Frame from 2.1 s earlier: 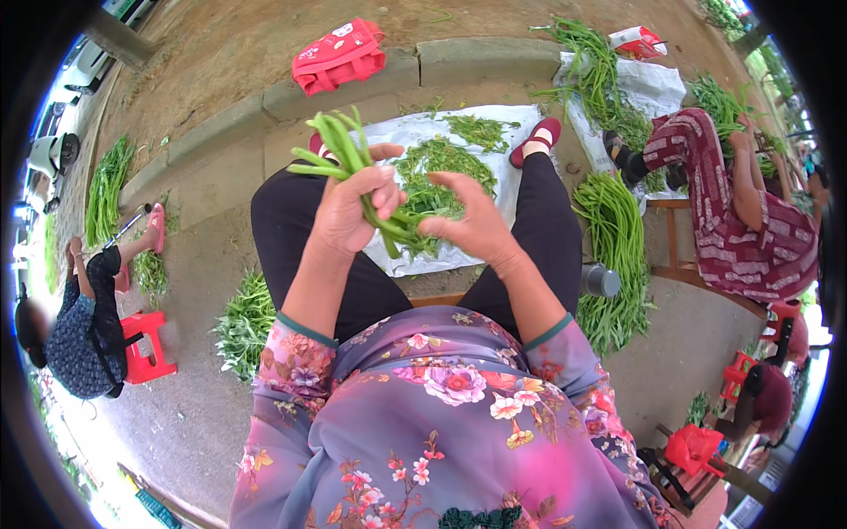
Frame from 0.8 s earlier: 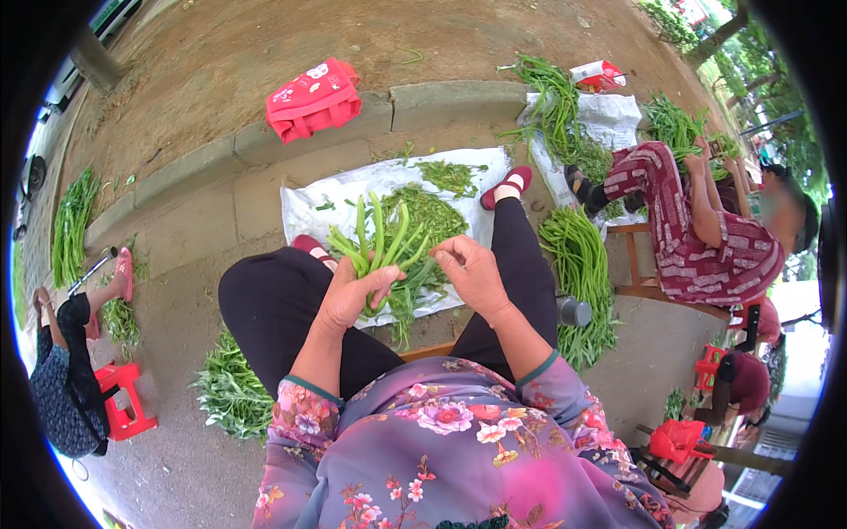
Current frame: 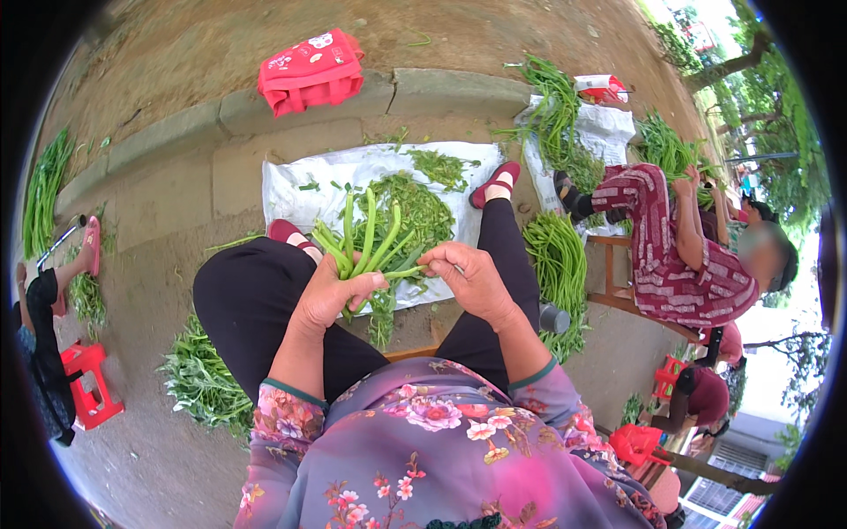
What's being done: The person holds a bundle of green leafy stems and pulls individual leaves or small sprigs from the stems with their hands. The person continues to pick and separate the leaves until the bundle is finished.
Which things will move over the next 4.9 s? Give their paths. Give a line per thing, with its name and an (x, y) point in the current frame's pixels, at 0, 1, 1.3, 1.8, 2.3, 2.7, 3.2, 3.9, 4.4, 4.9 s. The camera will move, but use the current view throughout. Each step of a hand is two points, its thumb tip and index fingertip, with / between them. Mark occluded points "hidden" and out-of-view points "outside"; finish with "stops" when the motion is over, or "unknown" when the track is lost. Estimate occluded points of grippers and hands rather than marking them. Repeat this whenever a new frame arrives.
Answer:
bundle of green leafy stems: (363, 262) (372, 257) (377, 256) (400, 256) (370, 276) (392, 268) (414, 286) (405, 283) (410, 273) (384, 298)
left hand: (380, 278)/(376, 283) (394, 265)/(385, 273) (395, 262)/(388, 271) (429, 222)/(422, 226) (379, 233)/(373, 230) (416, 280)/(410, 272) (430, 296)/(425, 289) (427, 296)/(421, 287) (436, 283)/(427, 280) (404, 276)/(398, 273)
right hand: (433, 265)/(426, 262) (432, 245)/(436, 241) (425, 235)/(430, 234) (503, 167)/(497, 167) (519, 218)/(516, 211) (501, 246)/(499, 227) (492, 286)/(489, 276) (476, 300)/(483, 298) (474, 255)/(485, 259) (506, 216)/(503, 226)

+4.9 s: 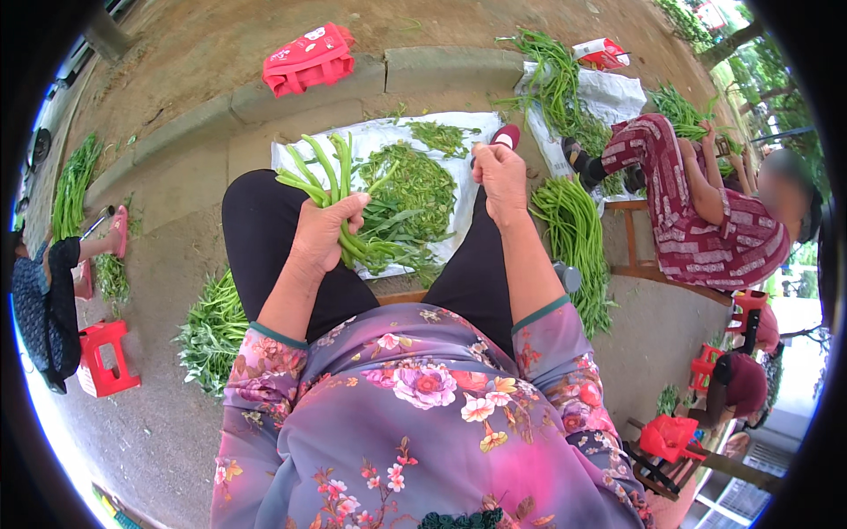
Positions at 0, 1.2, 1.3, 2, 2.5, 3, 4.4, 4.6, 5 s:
bundle of green leafy stems: (347, 222) (352, 222) (351, 223) (360, 213) (330, 217) (332, 222) (361, 169) (398, 172) (384, 185)
left hand: (364, 198)/(361, 198) (367, 199)/(379, 202) (369, 199)/(381, 203) (381, 217)/(392, 205) (320, 183)/(334, 187) (335, 210)/(340, 216) (380, 128)/(391, 142) (420, 139)/(433, 150) (418, 174)/(420, 185)
right hand: (477, 148)/(476, 159) (439, 180)/(435, 175) (438, 178)/(434, 173) (415, 156)/(419, 156) (433, 139)/(432, 147) (514, 98)/(511, 117) (541, 59)/(539, 77) (487, 83)/(486, 104) (471, 119)/(469, 138)

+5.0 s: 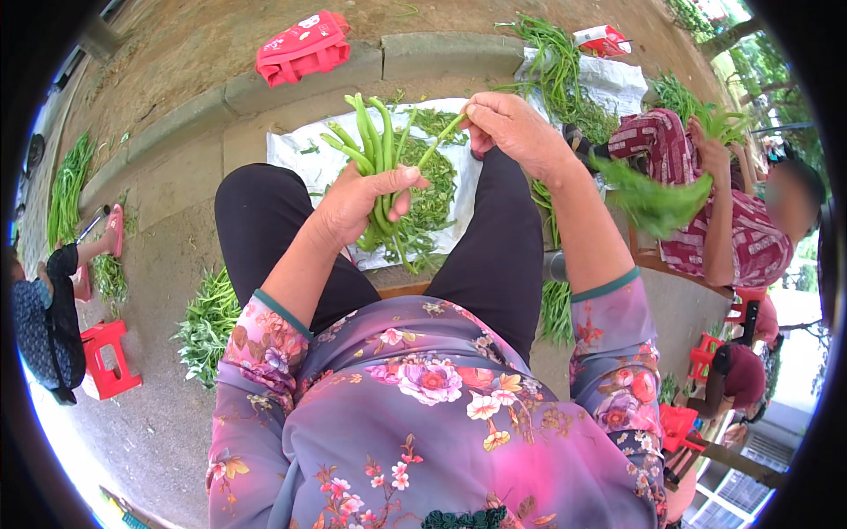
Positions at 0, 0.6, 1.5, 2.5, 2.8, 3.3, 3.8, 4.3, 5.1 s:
bundle of green leafy stems: (381, 179) (349, 183) (336, 201) (307, 189) (306, 185) (333, 181) (330, 175) (337, 171) (350, 168)
left hand: (415, 167)/(418, 178) (374, 163)/(376, 171) (345, 157)/(354, 162) (280, 148)/(293, 152) (282, 148)/(295, 154) (341, 152)/(354, 161) (349, 156)/(355, 160) (356, 158)/(364, 162) (384, 172)/(384, 176)
right hand: (469, 110)/(468, 129) (466, 151)/(462, 149) (477, 121)/(470, 111) (123, 281)/(250, 300) (151, 378)/(263, 377) (193, 285)/(273, 338) (235, 270)/(241, 303) (154, 467)/(142, 432) (446, 148)/(441, 163)

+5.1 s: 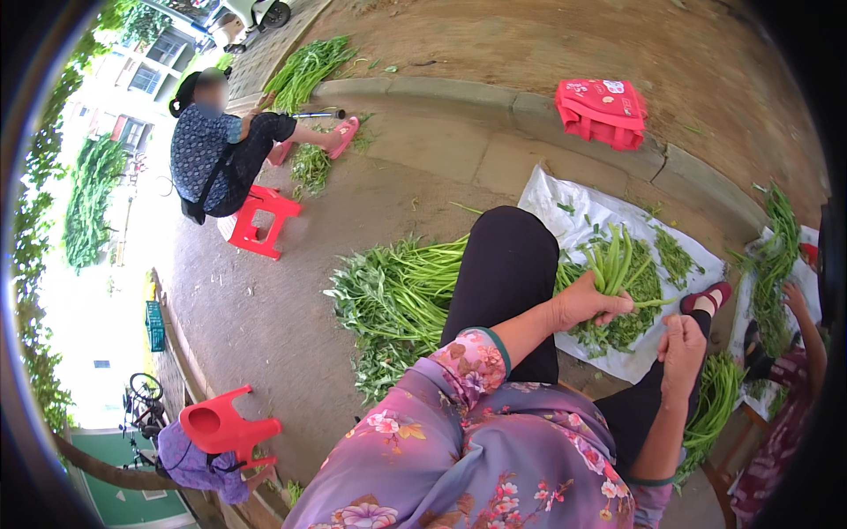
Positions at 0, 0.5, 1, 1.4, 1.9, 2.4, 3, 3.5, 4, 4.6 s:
bundle of green leafy stems: (609, 280) (607, 287) (603, 289) (599, 293) (607, 299) (604, 295) (608, 297) (606, 296) (599, 290) (605, 299)
left hand: (630, 306)/(626, 305) (627, 308)/(623, 311) (621, 307)/(619, 311) (613, 309)/(610, 312) (613, 313)/(606, 316) (614, 310)/(608, 313) (623, 309)/(613, 313) (624, 304)/(610, 310) (614, 300)/(611, 298) (614, 321)/(611, 317)
right hand: (677, 315)/(666, 323) (662, 341)/(655, 341) (667, 336)/(662, 335) (670, 332)/(669, 328) (665, 334)/(668, 323) (661, 336)/(666, 331) (668, 324)/(673, 327) (679, 309)/(675, 313) (700, 310)/(694, 310) (668, 327)/(669, 313)

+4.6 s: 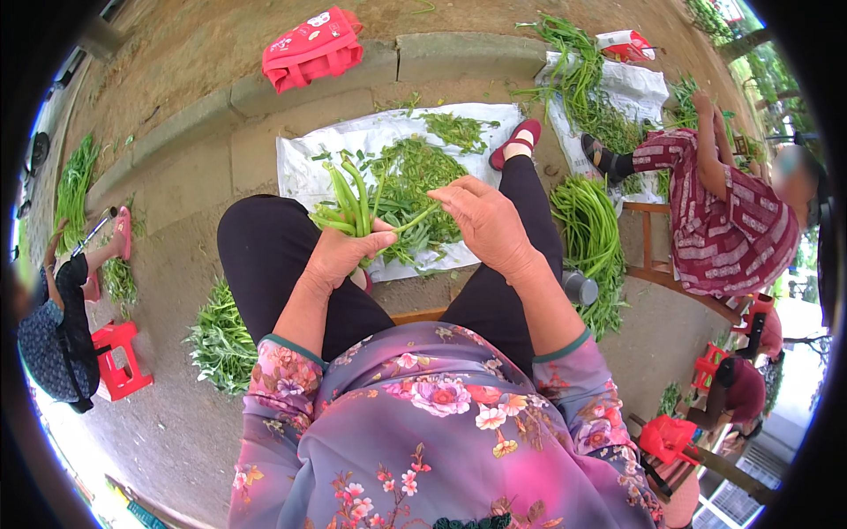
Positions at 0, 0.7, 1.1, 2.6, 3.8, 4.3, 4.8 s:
bundle of green leafy stems: (364, 227) (365, 225) (360, 227) (361, 225) (357, 244) (408, 226) (474, 237)
left hand: (392, 238)/(389, 236) (392, 227)/(389, 226) (377, 218)/(373, 220) (390, 229)/(389, 229) (332, 203)/(349, 200) (404, 200)/(415, 198) (398, 213)/(401, 200)
right hand: (451, 207)/(443, 193) (455, 201)/(453, 196) (500, 165)/(489, 164) (454, 229)/(453, 224) (423, 212)/(431, 172) (401, 241)/(398, 210) (528, 178)/(501, 188)

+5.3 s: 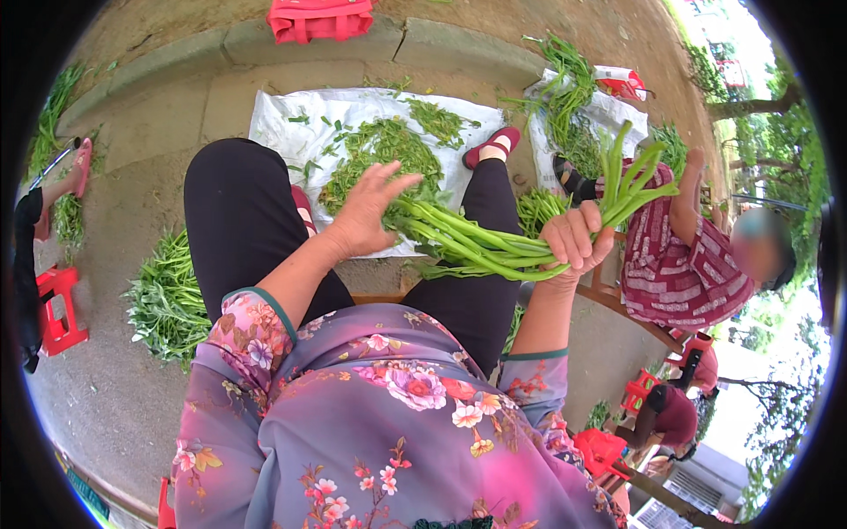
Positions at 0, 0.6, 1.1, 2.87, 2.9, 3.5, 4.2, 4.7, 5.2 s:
bundle of green leafy stems: (516, 249) (554, 242) (552, 247) (538, 238) (538, 239) (536, 228) (518, 239) (519, 229) (526, 225)
left hand: (391, 228)/(415, 176) (430, 290)/(450, 256) (432, 286)/(447, 269) (413, 231)/(421, 208) (414, 231)/(420, 206) (382, 216)/(372, 216) (390, 221)/(403, 189) (384, 219)/(388, 193) (392, 218)/(397, 203)
right hand: (615, 232)/(599, 226) (661, 255)/(652, 246) (658, 266)/(652, 255) (653, 246)/(642, 235) (653, 244)/(642, 233) (652, 232)/(640, 223) (650, 231)/(635, 224) (639, 218)/(627, 212) (646, 213)/(633, 209)

